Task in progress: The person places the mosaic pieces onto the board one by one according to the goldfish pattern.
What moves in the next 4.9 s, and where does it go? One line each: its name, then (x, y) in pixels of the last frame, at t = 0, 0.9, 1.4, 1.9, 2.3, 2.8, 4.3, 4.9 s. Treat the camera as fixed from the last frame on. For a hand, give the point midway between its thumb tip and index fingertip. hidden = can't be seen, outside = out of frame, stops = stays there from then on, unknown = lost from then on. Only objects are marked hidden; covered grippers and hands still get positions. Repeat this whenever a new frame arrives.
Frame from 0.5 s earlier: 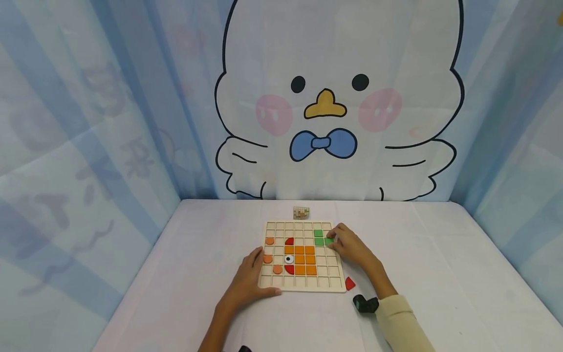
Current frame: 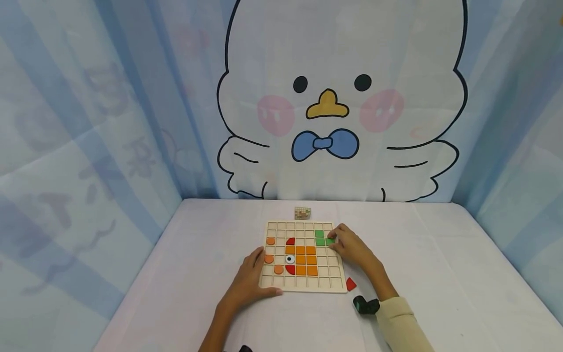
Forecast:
red quarter-circle mosaic piece: (351, 285) (351, 285) (351, 285) (351, 280) (353, 273) (352, 272) (323, 267) (322, 268)
right hand: (330, 241) (339, 252) (346, 277) (348, 279) (351, 273) (350, 274) (320, 270) (321, 270)

